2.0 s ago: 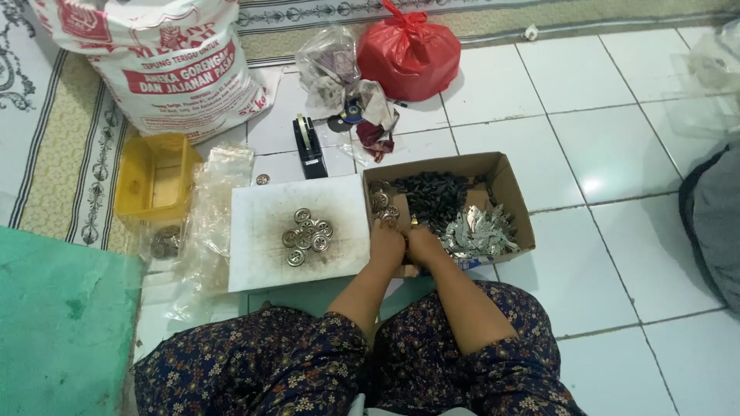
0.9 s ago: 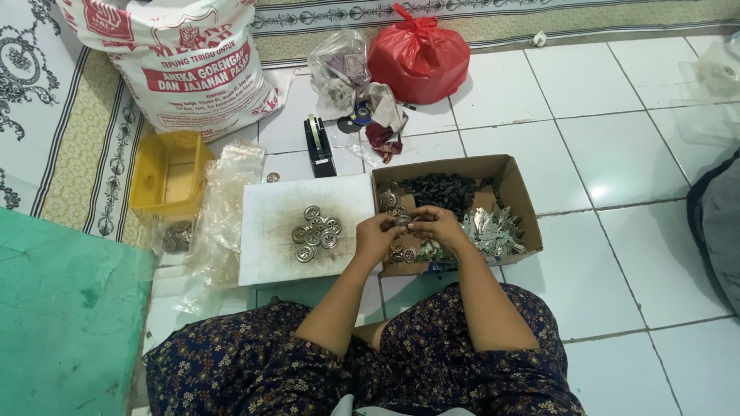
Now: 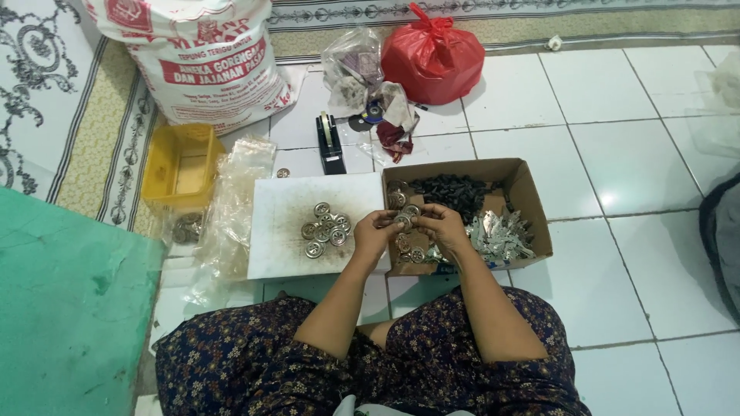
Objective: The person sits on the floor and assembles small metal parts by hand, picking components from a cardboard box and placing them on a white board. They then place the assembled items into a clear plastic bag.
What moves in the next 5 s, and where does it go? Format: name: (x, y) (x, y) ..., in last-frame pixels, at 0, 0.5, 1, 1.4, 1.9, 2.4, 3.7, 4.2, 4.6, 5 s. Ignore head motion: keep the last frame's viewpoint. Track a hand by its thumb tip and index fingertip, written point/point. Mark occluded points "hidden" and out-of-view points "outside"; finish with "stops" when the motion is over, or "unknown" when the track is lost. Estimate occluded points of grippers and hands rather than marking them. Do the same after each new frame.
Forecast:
bunch of round silver metal pieces: (406, 216) (330, 223) (324, 222) hidden hidden hidden hidden hidden hidden hidden
bunch of round silver metal pieces: hidden hidden hidden hidden hidden hidden (355, 213) (330, 219) hidden hidden
left hand: (402, 224)/(393, 213) (326, 228)/(317, 216) (300, 221)/(295, 207) (403, 233)/(407, 229) (408, 240)/(405, 237) (405, 237)/(406, 242) (349, 214)/(345, 212) (301, 217)/(290, 203) (404, 234)/(407, 229) (408, 244)/(404, 246)
right hand: (411, 220)/(415, 209) (336, 222)/(341, 210) (350, 204)/(350, 194) (422, 233)/(419, 225) (415, 253)/(416, 248) (418, 249)/(418, 243) (361, 214)/(364, 206) (348, 209)/(349, 199) (414, 234)/(413, 228) (412, 253)/(414, 250)

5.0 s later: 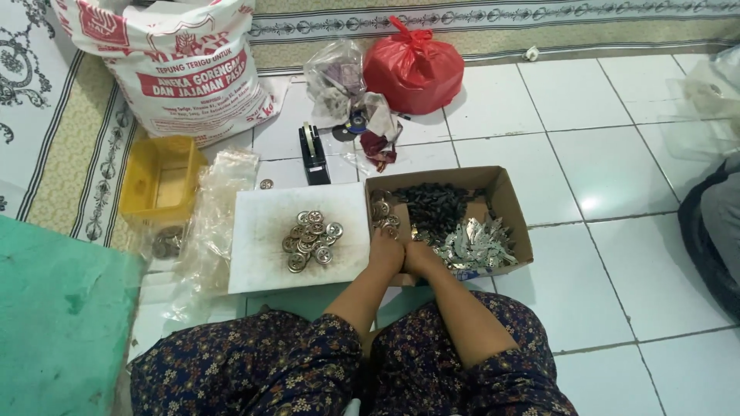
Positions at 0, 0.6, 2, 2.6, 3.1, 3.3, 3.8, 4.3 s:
bunch of round silver metal pieces: hidden hidden (397, 229) (381, 228) (304, 224) (293, 222) (299, 215) hidden
left hand: (396, 254)/(392, 256) (392, 257)/(390, 262) (396, 233)/(392, 228) (378, 234)/(369, 231) (297, 233)/(291, 226) (284, 229)/(275, 222) (342, 221)/(339, 211) (387, 249)/(387, 247)
right hand: (398, 264)/(401, 261) (402, 268)/(406, 265) (401, 229)/(403, 219) (388, 228)/(391, 218) (313, 227)/(316, 217) (301, 225)/(304, 211) (400, 224)/(400, 213) (398, 250)/(399, 247)

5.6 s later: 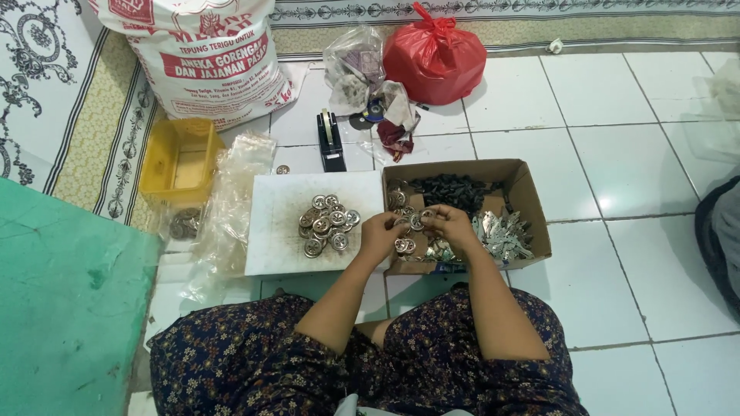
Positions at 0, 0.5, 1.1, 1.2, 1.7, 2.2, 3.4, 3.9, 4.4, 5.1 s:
small clear plastic bag: hidden hidden hidden hidden hidden hidden (207, 239) (202, 242) (240, 213) (238, 215)
bunch of round silver metal pieces: (414, 218) (395, 215) (320, 204) (320, 205) (322, 205) hidden hidden hidden hidden hidden
left hand: (406, 226)/(403, 221) (388, 218)/(386, 221) (312, 210)/(309, 213) (298, 205)/(285, 202) (307, 202)/(303, 197) (336, 224)/(333, 208) (194, 263)/(201, 265) (191, 234)/(192, 231) (207, 242)/(202, 223) (242, 187)/(244, 206)
right hand: (421, 220)/(422, 211) (398, 217)/(403, 208) (324, 207)/(328, 197) (325, 211)/(331, 194) (403, 203)/(404, 193) (374, 193)/(376, 182) (224, 262)/(230, 257) (202, 230)/(203, 231) (258, 192)/(248, 187) (229, 219)/(238, 204)

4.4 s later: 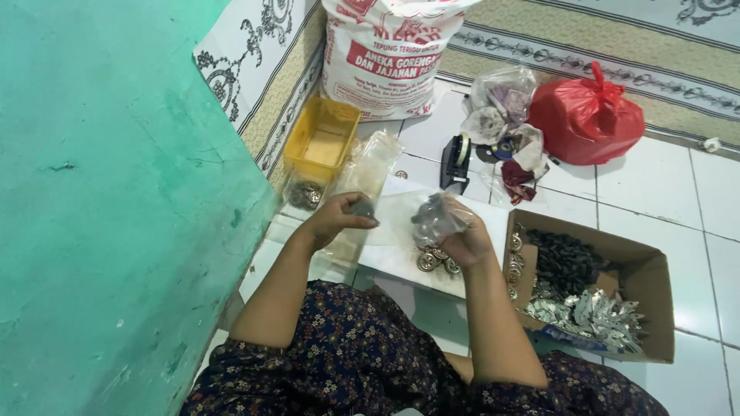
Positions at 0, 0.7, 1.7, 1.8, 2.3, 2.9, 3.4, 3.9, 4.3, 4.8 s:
small clear plastic bag: (414, 216) (410, 217) (427, 226) (426, 225) (434, 231) (388, 195) (433, 238) (432, 234) (432, 234) (438, 233)
stack of round silver metal pieces: hidden hidden hidden hidden hidden hidden (448, 248) (449, 245) (455, 240) (450, 217)
left hand: (375, 232)/(372, 212) (424, 193)/(414, 210) (430, 248)/(433, 223) (422, 234)/(419, 223) (422, 243)/(431, 229) (382, 218)/(390, 205) (423, 249)/(425, 238) (422, 245)/(425, 235) (421, 242)/(424, 234) (435, 232)/(438, 217)
right hand: (441, 203)/(431, 195) (405, 219)/(413, 206) (431, 220)/(440, 198) (428, 229)/(435, 198) (435, 234)/(444, 206) (465, 247)/(469, 234) (450, 266)/(445, 242) (454, 259)/(445, 242) (459, 244)/(454, 237) (455, 223)/(455, 209)

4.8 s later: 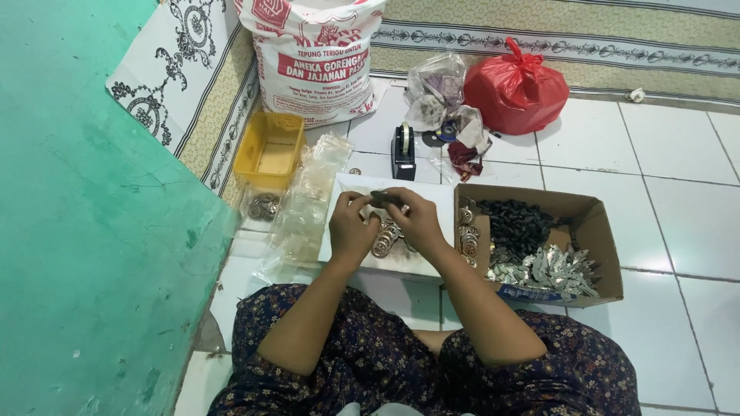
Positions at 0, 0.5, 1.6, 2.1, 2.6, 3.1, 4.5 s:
stack of round silver metal pieces: hidden hidden (412, 231) (414, 197) (378, 213) (366, 236) hidden
left hand: (372, 216)/(372, 202) (363, 210)/(369, 196) (368, 222)/(365, 204) (368, 218)/(363, 200) (361, 208)/(354, 193) (349, 215)/(346, 196) (368, 207)/(360, 204)
right hand: (388, 205)/(386, 192) (381, 215)/(378, 206) (410, 246)/(412, 227) (406, 203)/(415, 189) (379, 217)/(377, 209) (382, 199)/(375, 187) (391, 195)/(400, 179)

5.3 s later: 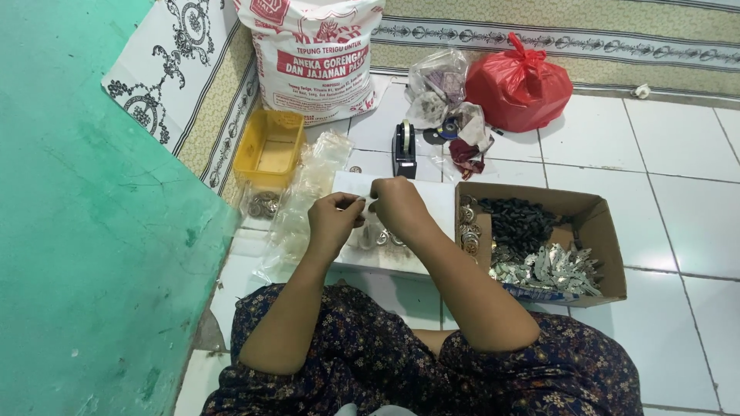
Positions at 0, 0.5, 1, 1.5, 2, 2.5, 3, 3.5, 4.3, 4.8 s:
stack of round silver metal pieces: hidden hidden (399, 225) (410, 180) (372, 205) hidden hidden hidden hidden hidden
stack of round silver metal pieces: hidden hidden hidden hidden hidden hidden hidden (396, 221) (375, 202) (368, 205)
left hand: (365, 205)/(360, 202) (364, 208)/(359, 205) (362, 205)/(355, 202) (364, 209)/(359, 201) (361, 207)/(359, 196) (350, 204)/(349, 193) (352, 208)/(347, 206) (371, 209)/(365, 208) (365, 202)/(365, 203) (360, 202)/(355, 199)
right hand: (377, 206)/(374, 197) (401, 222)/(407, 205) (393, 242)/(398, 218) (395, 190)/(405, 168) (370, 209)/(363, 197) (378, 180)/(377, 169) (383, 224)/(378, 209) (391, 228)/(395, 211) (376, 208)/(374, 194) (368, 209)/(360, 188)

